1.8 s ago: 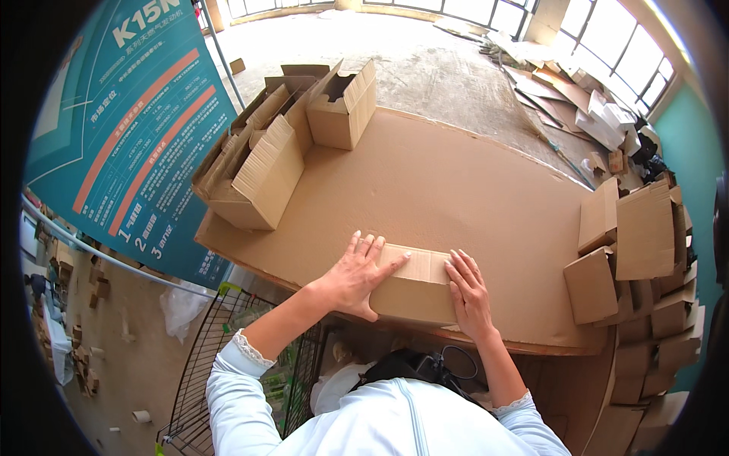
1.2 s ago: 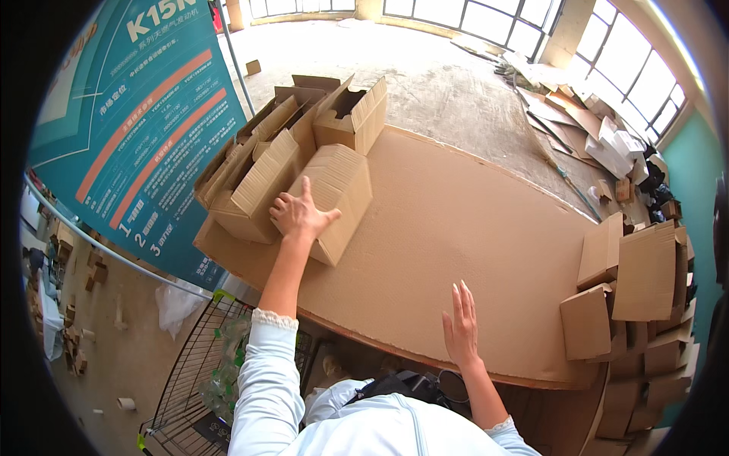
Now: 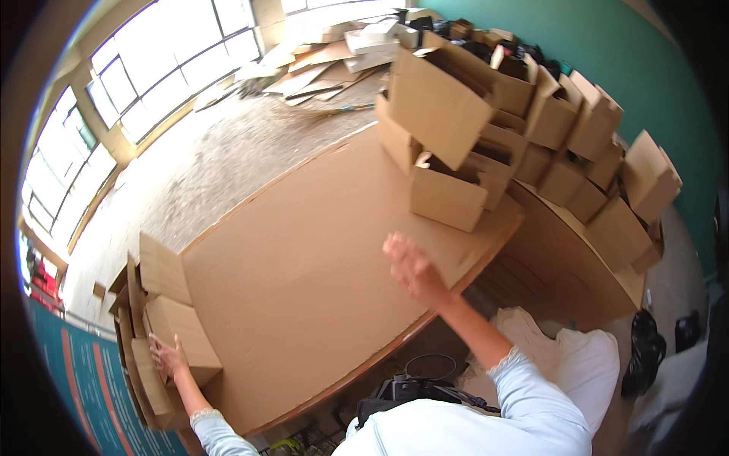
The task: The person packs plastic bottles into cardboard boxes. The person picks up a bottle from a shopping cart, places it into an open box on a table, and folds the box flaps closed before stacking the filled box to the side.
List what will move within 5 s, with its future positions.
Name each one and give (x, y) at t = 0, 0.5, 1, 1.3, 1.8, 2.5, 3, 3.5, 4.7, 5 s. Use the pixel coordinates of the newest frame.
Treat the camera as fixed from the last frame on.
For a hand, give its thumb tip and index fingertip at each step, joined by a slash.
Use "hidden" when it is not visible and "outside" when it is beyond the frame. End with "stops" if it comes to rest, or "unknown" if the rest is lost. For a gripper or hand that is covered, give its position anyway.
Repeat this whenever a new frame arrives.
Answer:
cardboard box: (442, 100) (442, 105) (260, 347) (271, 371) (288, 370) (298, 369) (302, 372) (289, 382) (305, 356) (306, 357)
clear bottle with green cap: hidden hidden hidden hidden (328, 441) outside (258, 396) (313, 367) (297, 368) (297, 368)
left hand: (178, 337)/(149, 329) (197, 357)/(176, 340) (246, 453)/(231, 448) outside (347, 443)/(332, 446) outside (288, 414)/(245, 388) (303, 383)/(301, 378) outside/(279, 451) outside/(279, 454)
right hand: (397, 269)/(390, 246) (449, 114)/(454, 110) (297, 342)/(295, 341) (302, 368)/(297, 367) (332, 389)/(312, 385) (351, 380)/(357, 379) (345, 392)/(340, 381) (348, 395)/(350, 393) (356, 366)/(351, 357) (358, 373)/(354, 365)

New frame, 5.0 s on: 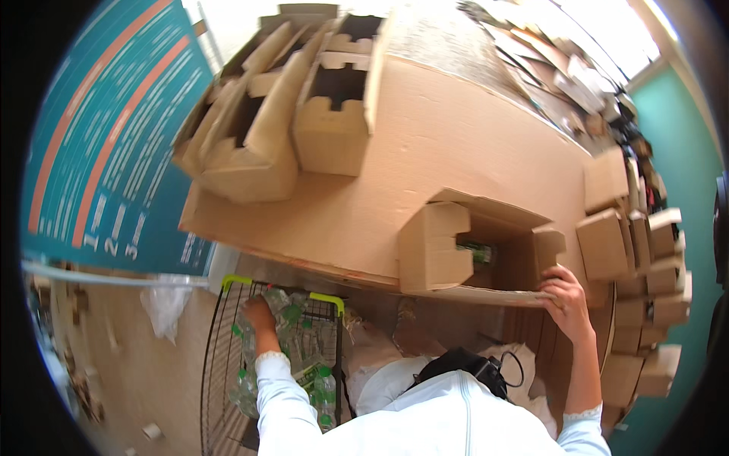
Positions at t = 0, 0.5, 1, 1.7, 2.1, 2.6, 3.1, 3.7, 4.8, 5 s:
cardboard box: (478, 251) (491, 252) (512, 251) (520, 259) (493, 263) (489, 261) (478, 260) (373, 216) (347, 195) (347, 195)
clear bottle with green cap: (273, 306) (231, 338) (518, 212) (491, 263) (475, 289) hidden hidden hidden hidden hidden
left hand: (267, 314)/(257, 296) (249, 357)/(229, 343) (529, 254)/(520, 192) (491, 276)/(487, 258) (439, 321)/(437, 294) (433, 260)/(465, 200) (421, 296)/(471, 223) (312, 248)/(351, 173) (259, 228)/(271, 175) (272, 240)/(279, 188)
right hand: (538, 302)/(542, 294) (527, 304)/(535, 298) (522, 299)/(530, 293) (519, 303)/(541, 268) (500, 312)/(518, 281) (502, 274)/(523, 236) (493, 306)/(510, 249) (407, 255)/(414, 191) (535, 249)/(556, 221) (597, 257)/(617, 242)

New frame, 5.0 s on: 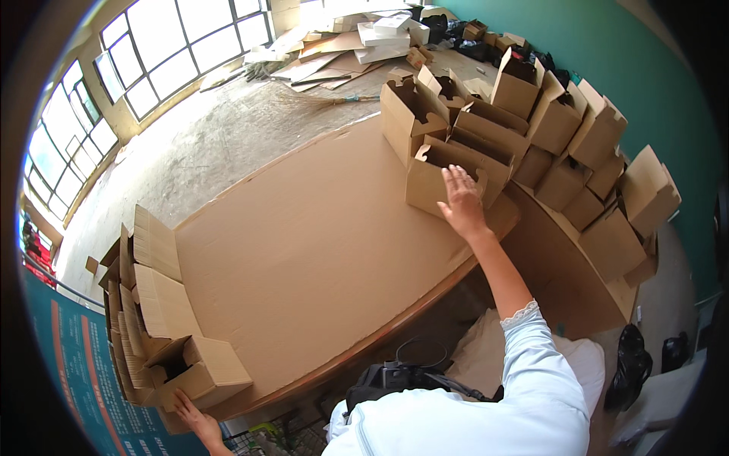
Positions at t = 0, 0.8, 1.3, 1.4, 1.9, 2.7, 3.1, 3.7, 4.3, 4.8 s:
small cardboard box: (442, 180) (275, 332) (293, 321) (297, 322) (293, 331) (312, 333) (298, 349) (299, 350) (305, 342) (260, 277)
clear bottle with green cap: hidden hidden outside outside outside (277, 336) (327, 338) hidden hidden hidden
left hand: (201, 415)/(176, 389) (257, 452)/(233, 444) outside outside outside (297, 350)/(261, 331) (319, 351)/(315, 347) (298, 386)/(260, 376) (310, 374)/(284, 333) (257, 300)/(232, 277)
right hand: (438, 204)/(441, 171) (312, 332)/(296, 338) (315, 323)/(308, 322) (318, 327)/(310, 325) (318, 336)/(309, 335) (343, 347)/(339, 344) (347, 349)/(346, 346) (334, 336)/(313, 301) (337, 341)/(302, 317) (343, 306)/(331, 282)

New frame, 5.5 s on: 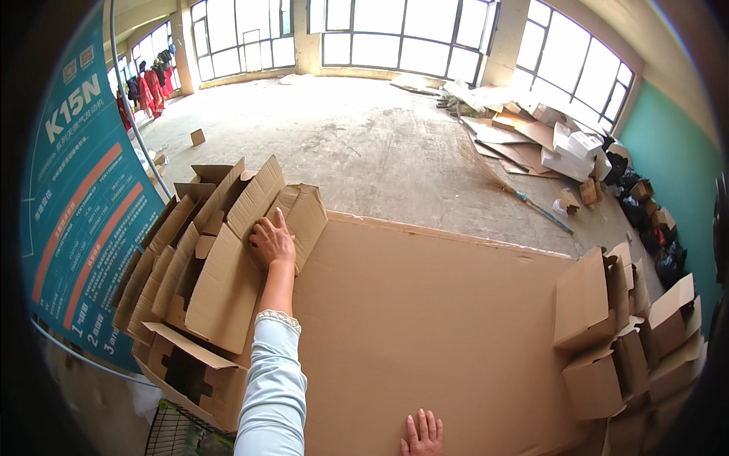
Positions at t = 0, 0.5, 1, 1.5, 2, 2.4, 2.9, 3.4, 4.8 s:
cardboard box: (584, 302) (584, 302) (591, 299) (439, 364) (392, 401) (400, 407) (352, 438) outside (356, 430)
left hand: (293, 236)/(278, 210) (372, 353)/(379, 323) outside/(336, 450) outside outside outside outside outside outside
right hand: (403, 440)/(412, 416) (405, 424)/(418, 404) (571, 307)/(577, 310) (450, 415)/(457, 406) (461, 444)/(466, 432) (460, 455)/(466, 438) outside outside outside/(445, 454)

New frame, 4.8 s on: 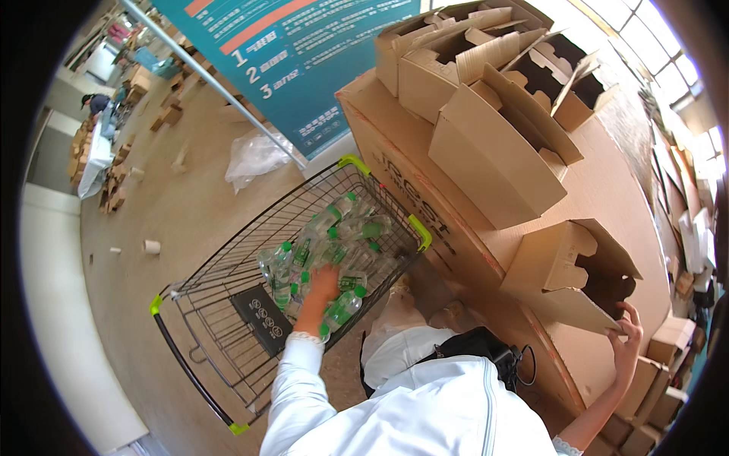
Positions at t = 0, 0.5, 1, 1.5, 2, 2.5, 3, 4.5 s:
clear bottle with green cap: (328, 274) (319, 260) (548, 227) (576, 285) (565, 301) (565, 301) (565, 301) hidden
left hand: (334, 284)/(336, 265) (325, 289)/(312, 276) (520, 299)/(517, 164) (556, 297)/(567, 263) (554, 288)/(551, 283) (564, 291)/(568, 248) (543, 305)/(562, 268) (532, 302)/(582, 251)
right hand: (607, 336)/(614, 330) (596, 335)/(603, 330) (587, 332)/(596, 333) (584, 331)/(595, 332) (583, 332)/(593, 331) (588, 331)/(608, 313) (589, 333)/(613, 313) (577, 311)/(599, 277)

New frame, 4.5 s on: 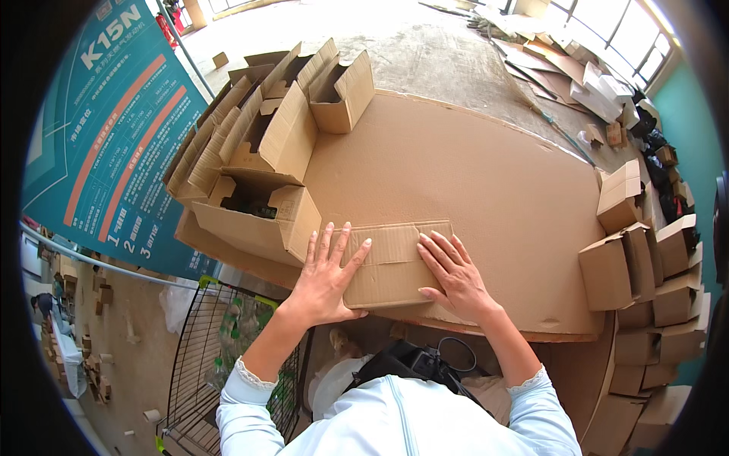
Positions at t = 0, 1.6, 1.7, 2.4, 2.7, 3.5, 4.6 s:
cardboard box: (393, 264) (328, 147) (327, 147) (323, 149) (326, 135) stops
small cardboard box: (608, 272) (608, 272) (608, 272) (608, 272) (606, 275) (436, 253) (444, 261)
left hand: (361, 312)/(368, 241) (338, 174)/(297, 137) (337, 173)/(295, 138) (320, 158)/(283, 123) (361, 204)/(362, 157) (345, 329)/(337, 308) (283, 379)/(278, 369)
right hand: (418, 289)/(421, 243) (349, 149)/(363, 143) (346, 149)/(359, 143) (513, 260)/(515, 250) (604, 290)/(624, 279) (464, 278)/(455, 272) (481, 297)/(474, 283)

